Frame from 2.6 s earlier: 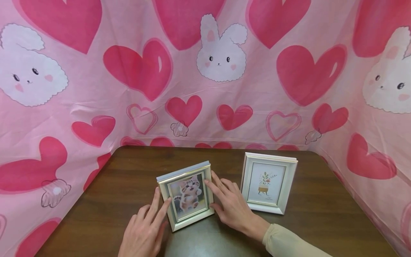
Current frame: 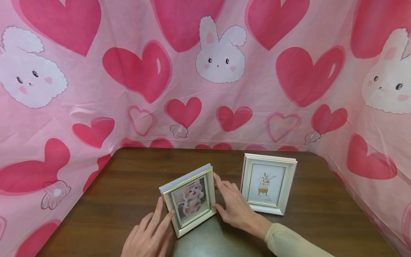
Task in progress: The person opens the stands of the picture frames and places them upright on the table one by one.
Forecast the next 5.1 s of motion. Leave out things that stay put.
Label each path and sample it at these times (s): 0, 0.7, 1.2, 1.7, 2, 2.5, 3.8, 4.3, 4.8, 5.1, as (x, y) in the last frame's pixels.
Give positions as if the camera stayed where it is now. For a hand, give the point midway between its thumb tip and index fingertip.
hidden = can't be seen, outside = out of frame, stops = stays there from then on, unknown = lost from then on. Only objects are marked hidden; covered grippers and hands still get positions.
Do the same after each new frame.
left hand: (173, 226) (174, 230) (174, 233) (165, 233) (157, 201) (185, 197) unknown

